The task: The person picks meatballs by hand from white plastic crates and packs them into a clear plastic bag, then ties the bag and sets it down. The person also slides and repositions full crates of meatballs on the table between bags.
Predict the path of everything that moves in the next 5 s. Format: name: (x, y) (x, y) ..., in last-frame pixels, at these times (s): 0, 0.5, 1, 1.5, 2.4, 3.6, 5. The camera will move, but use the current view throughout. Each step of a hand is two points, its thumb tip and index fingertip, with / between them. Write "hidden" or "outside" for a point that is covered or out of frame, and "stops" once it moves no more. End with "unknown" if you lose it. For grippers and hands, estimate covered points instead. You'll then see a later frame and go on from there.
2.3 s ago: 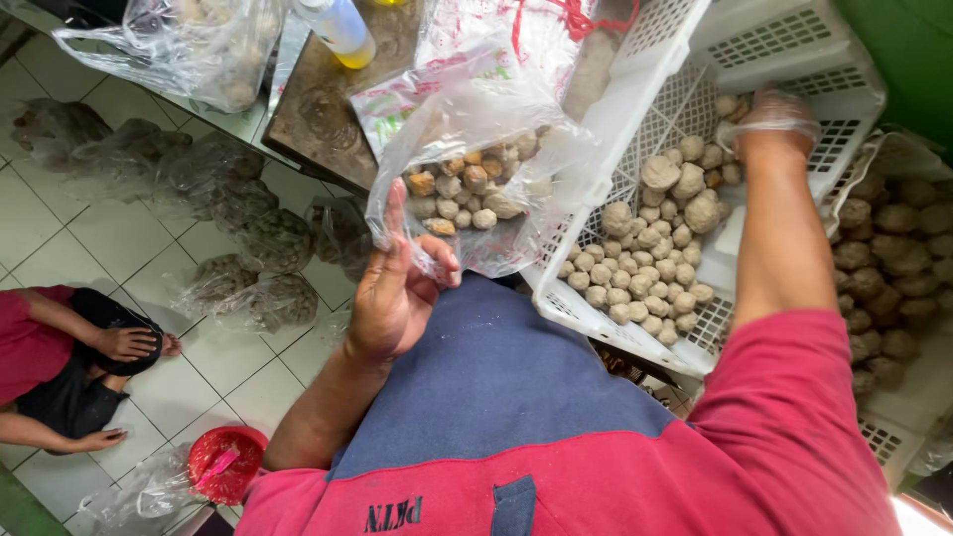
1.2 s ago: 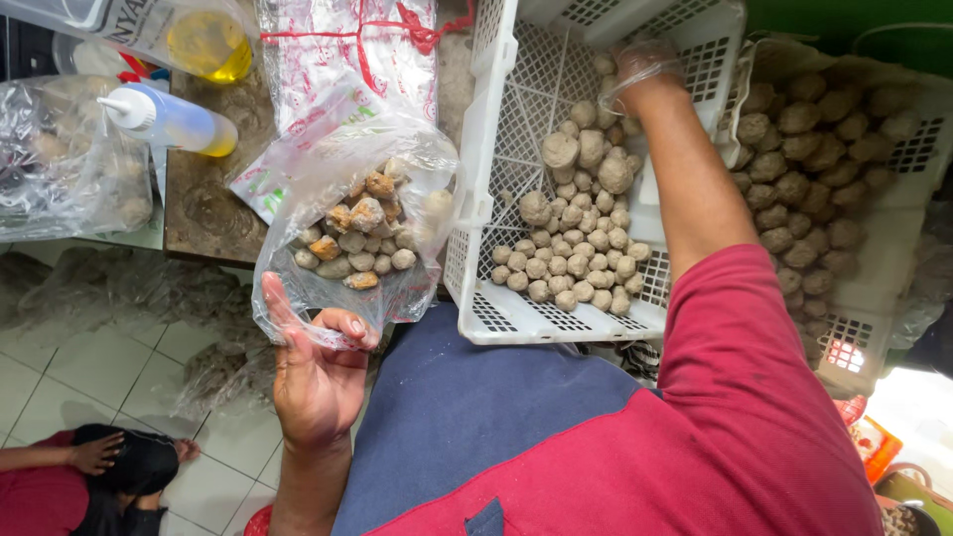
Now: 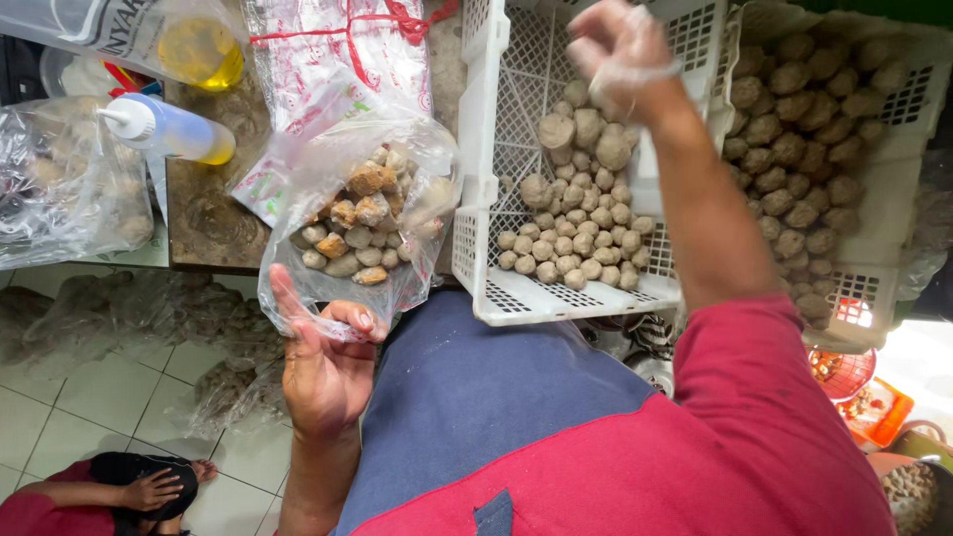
right hand: (588, 69)/(579, 43) (607, 61)/(616, 28) (586, 58)/(590, 29) (641, 135)/(640, 125) (591, 72)/(584, 47) unknown

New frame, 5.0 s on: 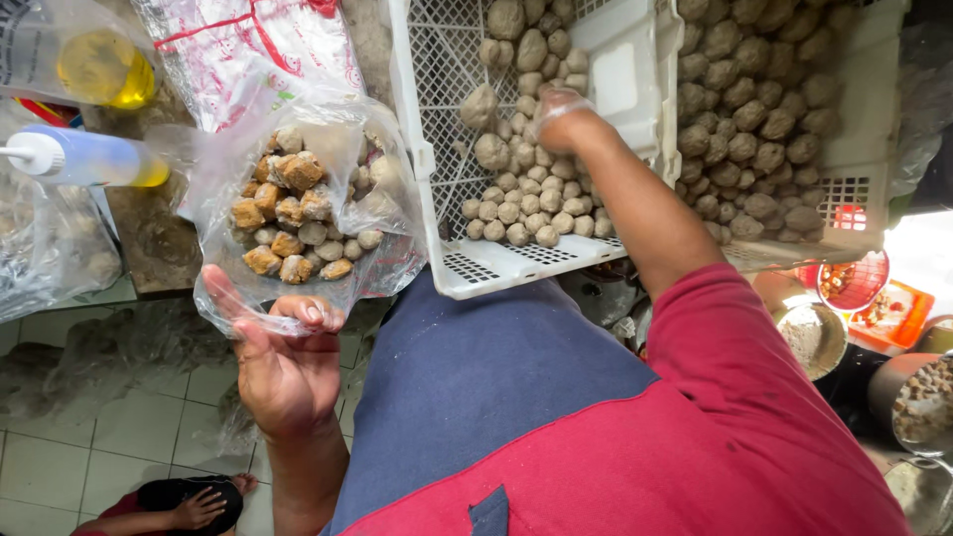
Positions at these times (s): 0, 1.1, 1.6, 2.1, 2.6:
clear plastic bag of meatballs: (305, 201) (312, 196) (320, 197) (318, 211) (286, 264)
left hand: (236, 329)/(218, 276) (230, 326)/(214, 286) (253, 333)/(229, 301) (259, 337)/(232, 295) (254, 350)/(235, 292)
right hand: (544, 122)/(533, 95) (516, 116)/(492, 69) (531, 28)/(528, 18) (507, 18)/outside (500, 61)/(496, 22)

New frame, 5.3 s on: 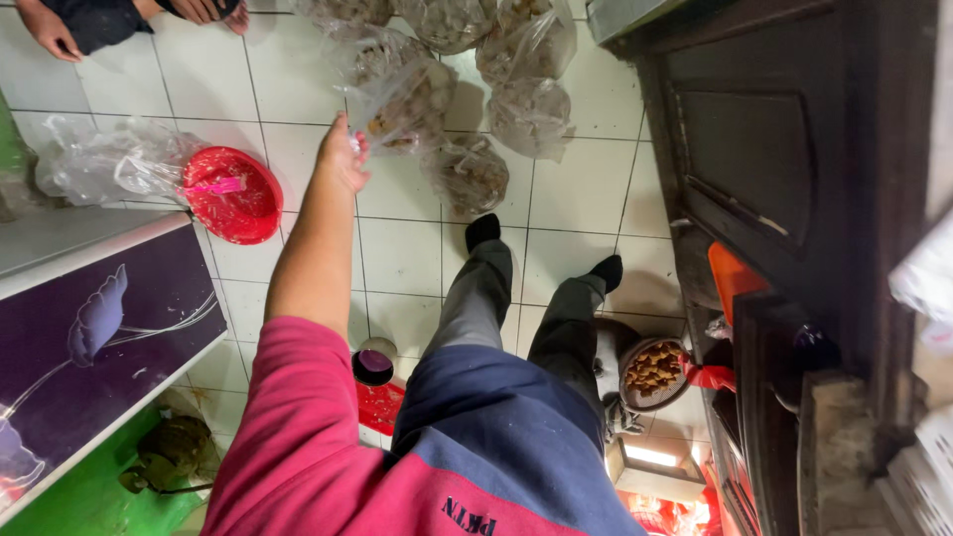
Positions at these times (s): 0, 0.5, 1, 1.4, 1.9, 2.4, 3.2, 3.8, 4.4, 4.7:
clear plastic bag of meatballs: (399, 107) (406, 131) (449, 166) outside stops
left hand: (340, 90)/(361, 108) (369, 99)/(374, 113) (482, 178)/(466, 161) (889, 444)/(925, 406) outside outside outside outside outside outside

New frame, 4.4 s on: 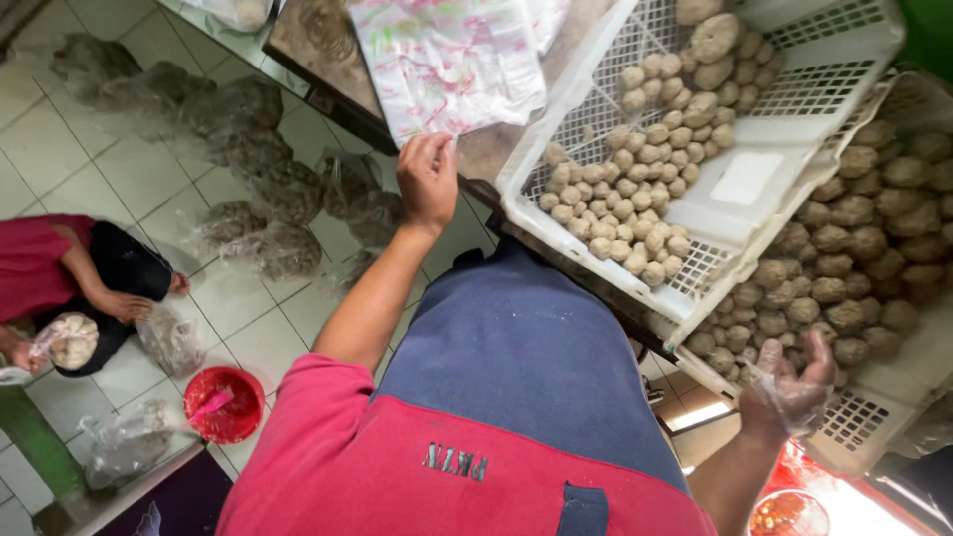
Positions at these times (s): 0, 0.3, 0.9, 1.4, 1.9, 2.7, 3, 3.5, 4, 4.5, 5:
plastic bag with red print: (454, 63) (454, 63) (442, 54) (451, 53) (461, 80) (489, 276) (503, 298) (520, 285) (358, 282) (339, 239) (293, 208)
left hand: (450, 140)/(450, 132) (471, 131)/(472, 102) (464, 120)/(470, 98) (466, 89)/(468, 80) (522, 175)/(519, 145) (429, 228)/(473, 185) (405, 242)/(421, 164) (453, 259)/(468, 253) (300, 282)/(297, 279) (319, 266)/(319, 258) (324, 226)/(327, 224)
right hand: (772, 342)/(812, 328) (766, 345)/(799, 339) (765, 348)/(801, 347) (767, 349)/(799, 348) (597, 236)/(612, 208) (623, 321)/(685, 303) (621, 366)/(658, 379) (611, 352)/(628, 353) (611, 289)/(617, 261) outside outside

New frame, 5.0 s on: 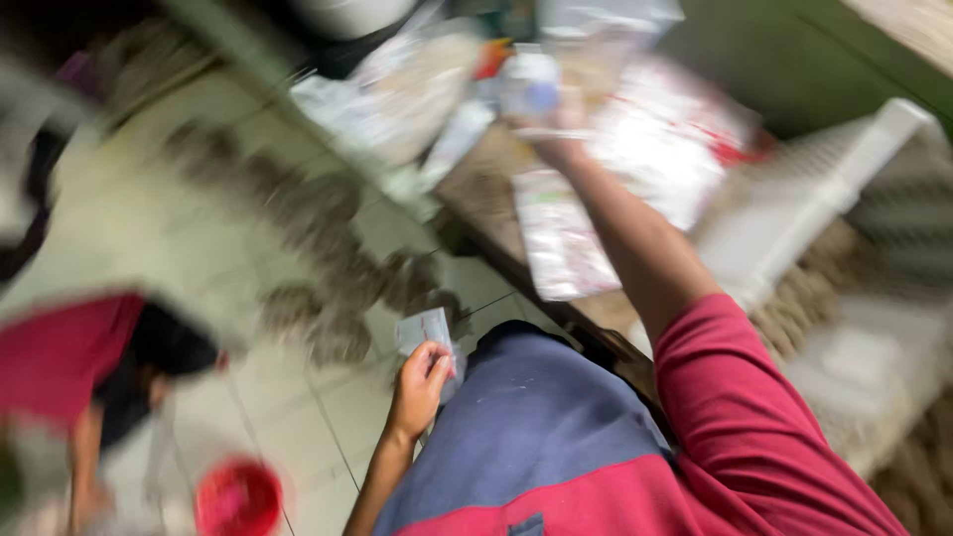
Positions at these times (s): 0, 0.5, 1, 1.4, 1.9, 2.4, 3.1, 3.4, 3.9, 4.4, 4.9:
plastic bag with red print: (432, 342) (621, 291) (657, 276) (675, 298) (677, 303) (671, 287) (674, 291) (679, 293) (673, 314) (563, 335) (445, 390)
squeeze bottle of oil: (530, 86) (759, 419) outside outside outside outside outside outside outside (669, 167) (557, 120)
left hand: (449, 358)/(451, 357) (639, 263)/(636, 259) (715, 238)/(712, 232) (686, 325)/(683, 322) (705, 344)/(701, 343) (680, 334)/(672, 332) (680, 331)/(675, 329) (685, 334)/(679, 333) (701, 336)/(700, 334) (527, 370)/(529, 366) (457, 397)/(460, 396)
right hand: (505, 97)/(524, 63) (760, 464)/(881, 476) outside outside outside outside outside outside outside (652, 186)/(691, 140) (526, 127)/(568, 79)

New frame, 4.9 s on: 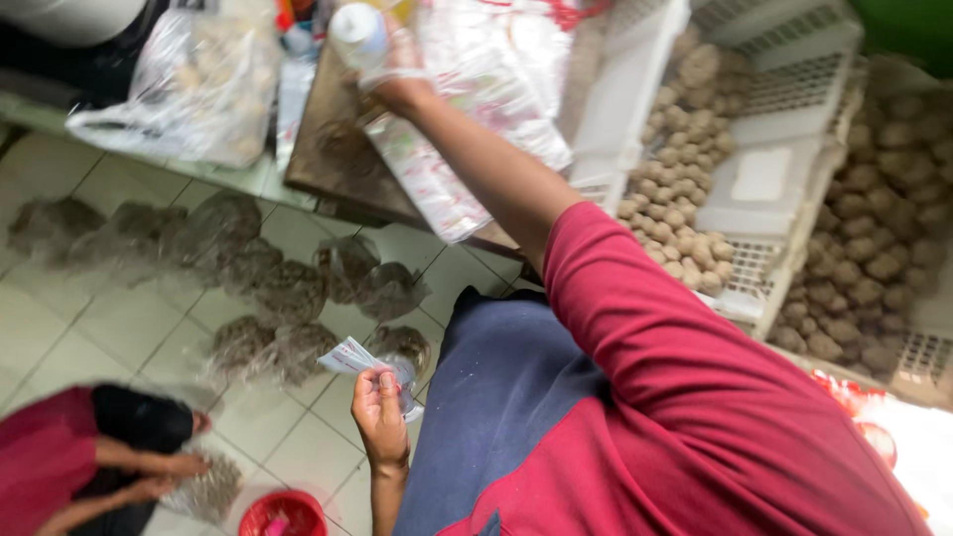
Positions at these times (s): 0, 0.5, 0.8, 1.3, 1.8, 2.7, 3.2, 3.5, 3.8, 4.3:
white plastic crate of small meatballs: (715, 171) (715, 171) (715, 172) (729, 168) (727, 179) (727, 180) (732, 184) (723, 188) (719, 188) (726, 172)
plastic bag with red print: (375, 372) (490, 254) (484, 208) (516, 210) (513, 208) (517, 209) (526, 207) (521, 207) (522, 205) hidden
squeeze bottle of oil: (362, 40) (338, 73) (338, 73) (338, 73) (338, 73) hidden hidden hidden hidden hidden
left hand: (389, 373)/(393, 370) (511, 282)/(495, 256) (539, 243)/(518, 227) (534, 238)/(522, 234) (531, 237)/(519, 232) (537, 242)/(524, 239) (545, 239)/(532, 236) (539, 239)/(529, 238) (540, 239)/(531, 235) (544, 240)/(535, 232)
right hand: (317, 62)/outside (825, 170)/(884, 124) (850, 194)/(922, 155) (798, 279)/(807, 252) (778, 167)/(808, 137) (774, 270)/(784, 233) (765, 264)/(766, 240) (808, 196)/(836, 192) (858, 213)/(885, 209) (774, 288)/(799, 251)

